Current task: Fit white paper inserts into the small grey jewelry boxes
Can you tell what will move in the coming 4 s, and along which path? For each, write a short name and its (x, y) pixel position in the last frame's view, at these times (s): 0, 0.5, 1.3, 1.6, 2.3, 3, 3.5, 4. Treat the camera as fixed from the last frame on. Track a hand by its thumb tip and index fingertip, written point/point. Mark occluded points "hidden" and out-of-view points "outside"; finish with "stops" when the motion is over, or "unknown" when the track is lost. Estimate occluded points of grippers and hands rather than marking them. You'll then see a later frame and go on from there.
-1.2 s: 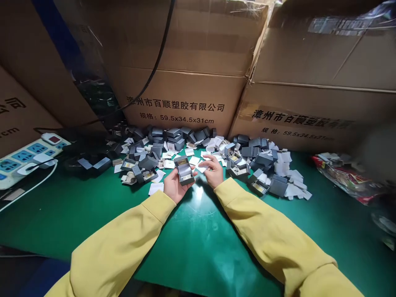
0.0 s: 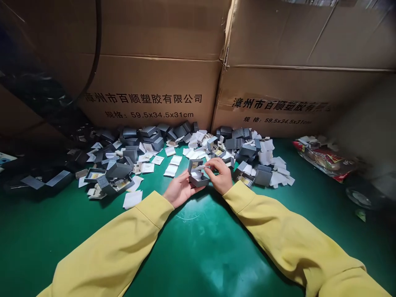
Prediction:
small grey hinged jewelry box: (197, 174) (199, 176) (201, 179) (202, 180) (136, 159) (166, 173) (175, 175) (174, 175)
white paper insert: (171, 171) (171, 171) (171, 171) (171, 171) (168, 181) (187, 176) (196, 163) (193, 166)
left hand: (192, 172)/(198, 165) (194, 174)/(199, 166) (195, 175)/(201, 169) (196, 175)/(202, 170) (132, 151)/(145, 149) (163, 164)/(174, 164) (176, 167)/(179, 166) (174, 168)/(176, 164)
right hand: (207, 168)/(205, 167) (206, 168)/(201, 169) (203, 170)/(206, 164) (203, 169)/(203, 170) (159, 197)/(156, 189) (191, 168)/(190, 169) (199, 161)/(197, 158) (198, 166)/(195, 160)

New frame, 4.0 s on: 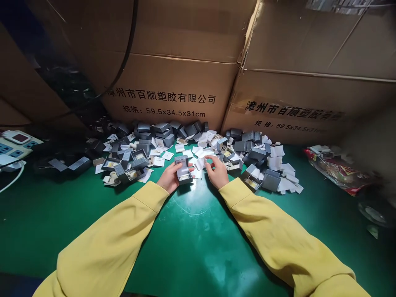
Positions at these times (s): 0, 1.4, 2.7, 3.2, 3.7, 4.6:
small grey hinged jewelry box: (183, 170) (185, 172) (183, 175) (183, 175) (185, 178) (188, 179)
folded white paper insert: hidden (197, 142) (200, 173) (200, 172) (202, 173) (204, 167)
left hand: (184, 163)/(186, 160) (185, 166)/(189, 163) (188, 168)/(195, 168) (189, 168)/(196, 168) (191, 170)/(199, 170) (191, 171)/(196, 166)
right hand: (207, 163)/(204, 158) (200, 145)/(203, 141) (201, 179)/(201, 166) (201, 178)/(201, 167) (201, 181)/(200, 165) (206, 175)/(204, 164)

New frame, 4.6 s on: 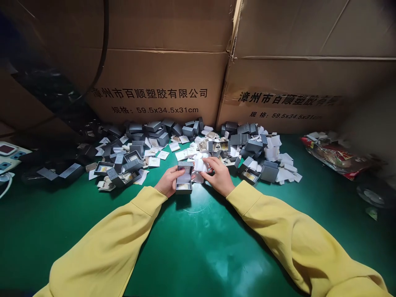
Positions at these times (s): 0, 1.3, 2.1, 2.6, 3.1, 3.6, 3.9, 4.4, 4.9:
small grey hinged jewelry box: (184, 177) (190, 173) (188, 172) (188, 171) (190, 173) stops
folded white paper insert: (200, 164) (200, 165) (195, 172) (195, 172) (195, 177) stops
left hand: (187, 169)/(192, 164) (192, 181)/(186, 157) (193, 182)/(185, 156) (192, 181)/(186, 156) (191, 182)/(191, 160) stops
right hand: (202, 172)/(200, 161) (203, 172)/(203, 161) (196, 182)/(193, 169) (198, 185)/(193, 171) (201, 192)/(196, 182) (200, 195)/(194, 186) (200, 195)/(198, 188) stops

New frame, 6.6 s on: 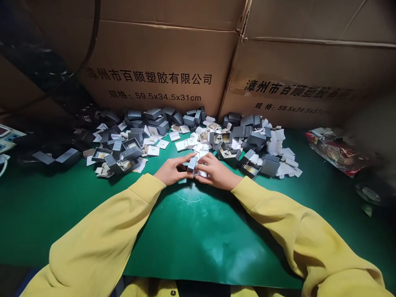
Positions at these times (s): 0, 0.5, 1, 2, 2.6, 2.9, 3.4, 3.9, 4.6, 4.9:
folded white paper insert: (201, 171) (201, 172) (200, 172) (199, 173) (202, 177) (199, 178) (200, 179) (199, 176) (197, 178) (196, 180)
left hand: (194, 176)/(196, 154) (195, 176)/(196, 154) (194, 176)/(196, 153) (191, 172)/(193, 152) (197, 177)/(201, 159) (196, 171)/(197, 158) (196, 174)/(198, 158) (192, 168)/(194, 155) stops
right hand: (196, 178)/(195, 174) (196, 178)/(194, 173) (195, 179)/(195, 176) (204, 167)/(200, 159) (200, 170)/(201, 170) (198, 170)/(199, 170) (198, 169)/(200, 170) (198, 168)/(197, 168) (197, 170)/(195, 169) (196, 173)/(194, 173)

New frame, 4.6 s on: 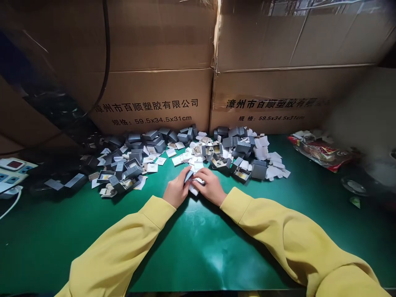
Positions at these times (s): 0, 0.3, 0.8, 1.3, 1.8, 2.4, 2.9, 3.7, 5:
small grey hinged jewelry box: (189, 177) (190, 178) (190, 178) (257, 129) hidden hidden hidden hidden hidden
small grey hinged jewelry box: (132, 169) (132, 169) (132, 169) (132, 169) (132, 169) (120, 178) (188, 162) (185, 169) (175, 169)
left hand: (188, 181)/(191, 168) (189, 182)/(192, 169) (195, 186)/(195, 167) (264, 135)/(257, 119) (252, 141)/(249, 119) (143, 171)/(141, 164) (182, 177)/(188, 172) (188, 179)/(181, 162) (175, 163)/(175, 162)
right hand: (193, 181)/(191, 180) (192, 184)/(191, 185) (194, 181)/(189, 180) (260, 137)/(255, 134) (266, 138)/(260, 129) (191, 187)/(183, 186) (192, 167)/(190, 159) (187, 161)/(185, 160) (198, 175)/(201, 176)

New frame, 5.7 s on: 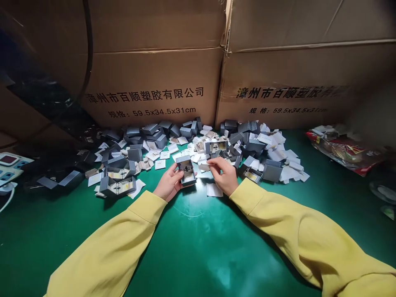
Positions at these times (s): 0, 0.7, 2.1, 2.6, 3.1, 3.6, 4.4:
small grey hinged jewelry box: (186, 172) (197, 178) (198, 178) (199, 179) (197, 177) (182, 168) (173, 165)
white paper insert: (205, 166) (197, 180) hidden hidden (197, 181) (184, 168) (177, 165)
left hand: (187, 170)/(187, 161) (192, 174)/(196, 166) (196, 176)/(197, 169) (196, 176)/(197, 169) (196, 176)/(196, 167) (180, 167)/(180, 161) (172, 164)/(175, 163)
right hand: (212, 165)/(207, 164) (204, 175)/(199, 175) (197, 178)/(199, 178) (197, 179)/(200, 178) (200, 176)/(196, 175) (212, 188)/(207, 189) (191, 153)/(189, 150)

